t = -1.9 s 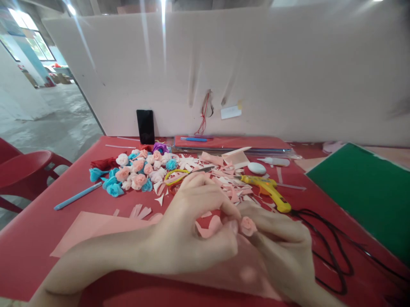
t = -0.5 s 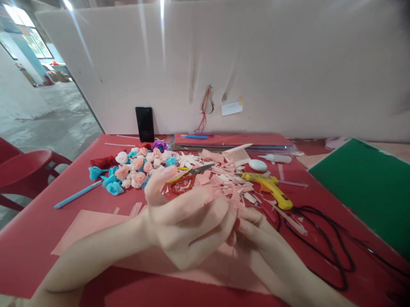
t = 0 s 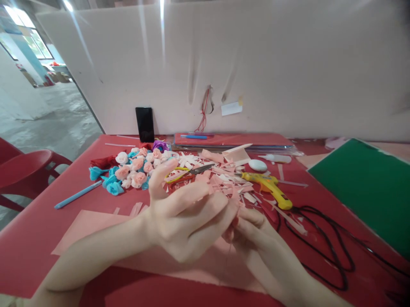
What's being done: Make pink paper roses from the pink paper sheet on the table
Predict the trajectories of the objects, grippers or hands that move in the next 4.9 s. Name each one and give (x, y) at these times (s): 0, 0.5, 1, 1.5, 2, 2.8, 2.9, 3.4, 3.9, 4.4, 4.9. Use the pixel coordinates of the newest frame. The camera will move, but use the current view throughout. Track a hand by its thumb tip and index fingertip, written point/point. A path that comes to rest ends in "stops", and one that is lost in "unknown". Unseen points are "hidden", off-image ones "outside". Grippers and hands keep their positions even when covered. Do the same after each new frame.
pink paper rose in progress: (233, 222) (233, 222) (236, 219) (252, 216) (246, 219) (245, 218) (244, 218) (254, 220) (254, 217) (251, 214) (254, 217)
left hand: (216, 212)/(225, 204) (219, 211)/(223, 215) (226, 207)/(229, 214) (236, 208)/(239, 219) (231, 213)/(233, 220) (228, 214)/(232, 223) (227, 216)/(231, 223) (247, 217)/(243, 223) (252, 222)/(246, 225) (252, 220)/(244, 224) (256, 228)/(246, 227)
right hand: (229, 220)/(231, 234) (230, 221)/(231, 228) (238, 218)/(236, 228) (240, 218)/(236, 226) (235, 217)/(230, 231) (234, 214)/(226, 224) (233, 214)/(226, 224) (243, 213)/(231, 220) (243, 209)/(231, 220) (238, 210)/(236, 214) (233, 217)/(232, 224)

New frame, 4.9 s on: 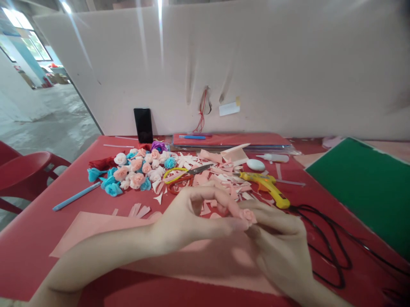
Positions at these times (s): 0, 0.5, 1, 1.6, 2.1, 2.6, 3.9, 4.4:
pink paper rose in progress: (248, 217) (251, 213) (247, 216) (242, 225) (249, 214) (242, 210) (245, 247) (231, 242)
left hand: (250, 228)/(240, 227) (246, 218)/(242, 225) (242, 219)/(241, 223) (239, 214)/(234, 236) (243, 212)/(245, 218) (239, 213)/(247, 218) (244, 251)/(253, 255) (229, 240)/(241, 250)
right hand: (229, 217)/(227, 224) (233, 208)/(231, 215) (229, 210)/(230, 216) (224, 218)/(225, 223) (228, 215)/(233, 220) (222, 213)/(229, 225) (244, 260)/(236, 267) (232, 254)/(228, 259)

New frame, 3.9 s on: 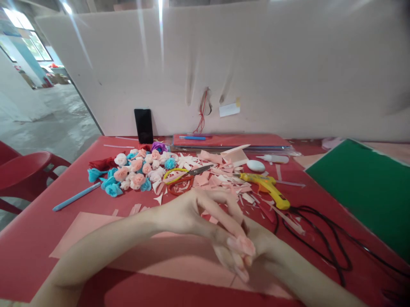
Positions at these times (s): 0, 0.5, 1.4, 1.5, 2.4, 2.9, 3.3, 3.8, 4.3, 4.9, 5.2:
pink paper rose in progress: (246, 247) (232, 243) (196, 287) (191, 292) (206, 303) (205, 306) outside (199, 306) (184, 253) (180, 250) (181, 248)
pink paper petal: hidden hidden hidden hidden (158, 223) (158, 223) (158, 223) (152, 210) (155, 212) stops
left hand: (245, 251)/(254, 255) (230, 241)/(242, 250) (164, 210)/(166, 214) (158, 216)/(160, 219) (158, 223)/(160, 222) (156, 224)/(162, 223) (158, 224)/(163, 222) (151, 205)/(151, 207) (151, 208)/(155, 209) stops
right hand: (245, 260)/(237, 267) (233, 254)/(229, 260) unknown

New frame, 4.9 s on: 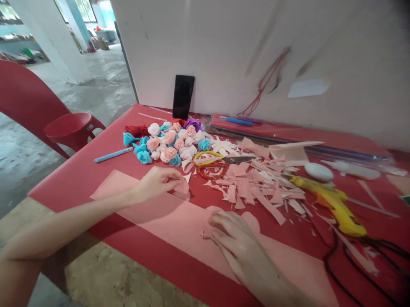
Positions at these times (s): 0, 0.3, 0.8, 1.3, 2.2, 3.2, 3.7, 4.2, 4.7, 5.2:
pink paper rose in progress: (206, 233) (207, 231) (206, 232) (206, 232) (207, 227) (206, 227) (222, 223) (345, 211) (404, 231) (385, 233)
pink paper petal: (181, 188) (182, 191) (183, 194) (184, 197) (186, 193) (184, 192) (192, 194) (321, 172) (341, 200) (322, 201)
left hand: (178, 181)/(183, 183) (178, 183)/(184, 186) (182, 187)/(184, 192) (183, 191)/(183, 196) (182, 188)/(186, 196) (181, 183)/(179, 194) (192, 188)/(194, 198) (290, 160)/(298, 166) unknown
right hand: (218, 230)/(206, 233) (219, 230)/(207, 235) (225, 240)/(207, 232) (227, 235)/(208, 229) (227, 233)/(209, 227) (226, 233)/(209, 228) (229, 224)/(219, 231) (325, 210)/(313, 211) (371, 232)/(366, 225) unknown

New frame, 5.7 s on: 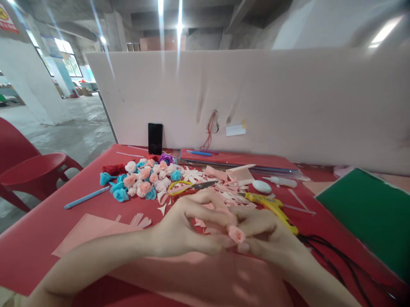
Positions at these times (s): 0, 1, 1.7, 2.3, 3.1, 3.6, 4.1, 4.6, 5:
pink paper rose in progress: (236, 235) (246, 241) (240, 227) (237, 224) (230, 219) (228, 216) (238, 203) (232, 211) (230, 214)
pink paper petal: (221, 217) (228, 220) (226, 213) (214, 207) (222, 213) (220, 211) (228, 207) (226, 219) (228, 226)
left hand: (235, 242)/(242, 250) (229, 219)/(236, 225) (232, 222)/(243, 206) (231, 223)/(242, 227) (226, 217)/(237, 225) (223, 217)/(234, 227) (220, 204)/(234, 216) (232, 214)/(233, 217) (234, 218)/(229, 225)
right hand: (235, 244)/(227, 257) (236, 226)/(232, 228) (228, 220)/(221, 220) (228, 219)/(222, 216) (226, 219)/(218, 217) (224, 216)/(223, 225) (227, 212)/(228, 222) (225, 219)/(231, 245) (223, 222)/(224, 240)

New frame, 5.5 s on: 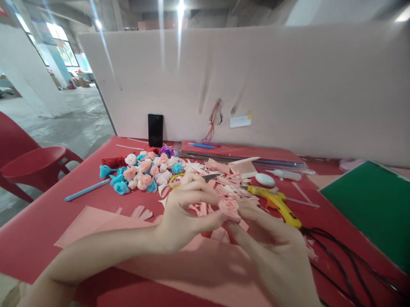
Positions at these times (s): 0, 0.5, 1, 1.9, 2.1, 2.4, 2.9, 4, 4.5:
pink paper rose in progress: (229, 208) (237, 218) (243, 223) (229, 224) (227, 224) (222, 232) (226, 238) (228, 220) (228, 230)
pink paper petal: (233, 218) (234, 224) (240, 229) (234, 232) hidden hidden hidden hidden hidden
left hand: (233, 209)/(225, 218) (244, 217)/(231, 224) (252, 227)/(240, 226) (235, 224)/(231, 228) (232, 223)/(228, 225) (216, 232)/(224, 239) (223, 231)/(226, 240) (228, 227)/(233, 220) (225, 228)/(225, 235)
right hand: (225, 217)/(225, 228) (224, 218)/(220, 229) (235, 221)/(231, 235) (238, 224)/(231, 237) (237, 223)/(233, 238) (236, 226)/(234, 249) (238, 232)/(234, 250) (241, 228)/(228, 232) (240, 229)/(240, 243)

